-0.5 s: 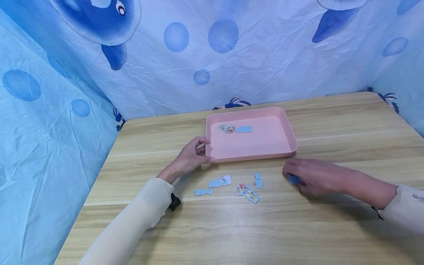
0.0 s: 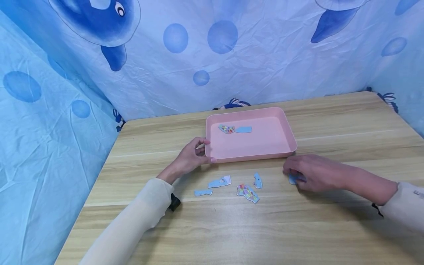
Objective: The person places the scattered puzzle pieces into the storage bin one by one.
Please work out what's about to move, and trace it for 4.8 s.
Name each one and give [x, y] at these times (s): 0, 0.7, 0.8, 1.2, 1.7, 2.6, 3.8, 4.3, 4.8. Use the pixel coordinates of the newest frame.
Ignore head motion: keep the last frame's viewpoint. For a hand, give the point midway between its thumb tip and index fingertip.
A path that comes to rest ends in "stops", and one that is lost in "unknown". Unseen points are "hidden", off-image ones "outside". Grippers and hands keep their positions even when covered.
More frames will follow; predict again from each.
short light blue puzzle piece with white end: [293, 180] [296, 180] [296, 180] [296, 180] [296, 168] [289, 138] [267, 115] [259, 116] [256, 126]
right hand: [292, 181] [291, 182] [292, 183] [292, 183] [291, 172] [285, 140] [263, 115] [255, 116] [252, 125]

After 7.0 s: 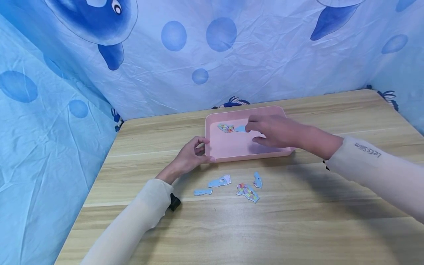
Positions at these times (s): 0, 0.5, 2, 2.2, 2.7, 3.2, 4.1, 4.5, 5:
multicolored patterned puzzle piece: [247, 193] [247, 193] [247, 193] [247, 193] [247, 194] [246, 194] [242, 199] [239, 201] [238, 204]
right hand: [248, 138] [245, 153] [243, 197] [243, 198] [245, 198] [243, 198] [241, 200] [238, 202] [237, 208]

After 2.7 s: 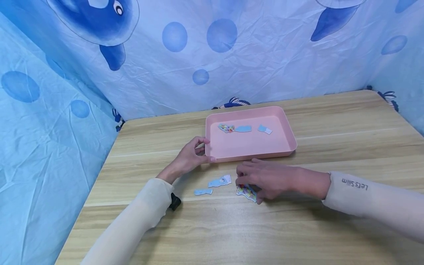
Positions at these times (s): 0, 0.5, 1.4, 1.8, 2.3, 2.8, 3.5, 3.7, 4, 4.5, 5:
multicolored patterned puzzle piece: [247, 194] [246, 194] [242, 199] [240, 201] [239, 204] [242, 206] hidden hidden hidden [245, 187] [247, 171]
right hand: [245, 198] [243, 198] [241, 199] [238, 202] [237, 208] [243, 205] [243, 201] [242, 197] [240, 195] [244, 184] [248, 171]

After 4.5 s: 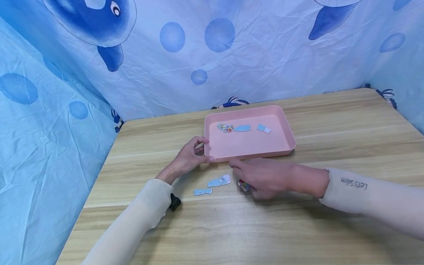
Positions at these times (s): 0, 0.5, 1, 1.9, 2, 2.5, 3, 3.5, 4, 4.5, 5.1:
multicolored patterned puzzle piece: [244, 186] [246, 171] [248, 157] [245, 137] [243, 134] [235, 129] [232, 129] [227, 140] [222, 145] [223, 147] [228, 144]
right hand: [243, 184] [247, 170] [250, 159] [245, 139] [244, 137] [236, 130] [230, 130] [223, 140] [220, 148] [219, 143] [219, 142]

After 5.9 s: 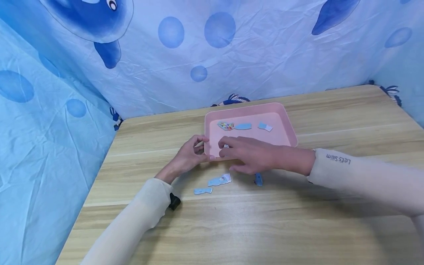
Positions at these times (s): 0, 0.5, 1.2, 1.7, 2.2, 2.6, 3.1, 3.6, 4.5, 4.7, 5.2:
long light blue puzzle piece with white end: [220, 180] [220, 180] [220, 180] [220, 180] [217, 181] [217, 181] [217, 181] [219, 181] [221, 179] [222, 174] [224, 162]
right hand: [222, 165] [223, 171] [221, 178] [218, 181] [218, 181] [218, 181] [220, 181] [219, 179] [222, 180] [224, 174] [230, 163]

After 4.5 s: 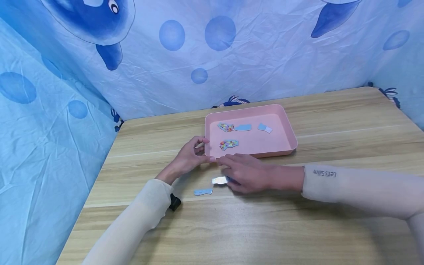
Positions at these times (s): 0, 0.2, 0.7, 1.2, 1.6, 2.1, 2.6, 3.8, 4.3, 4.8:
long light blue puzzle piece with white end: [221, 180] [223, 175] [224, 163] [230, 141] [236, 133] [237, 127] [238, 133] [241, 140] stops
right hand: [223, 181] [224, 175] [230, 165] [234, 143] [240, 135] [240, 129] [240, 134] [241, 138] [245, 163] [251, 178]

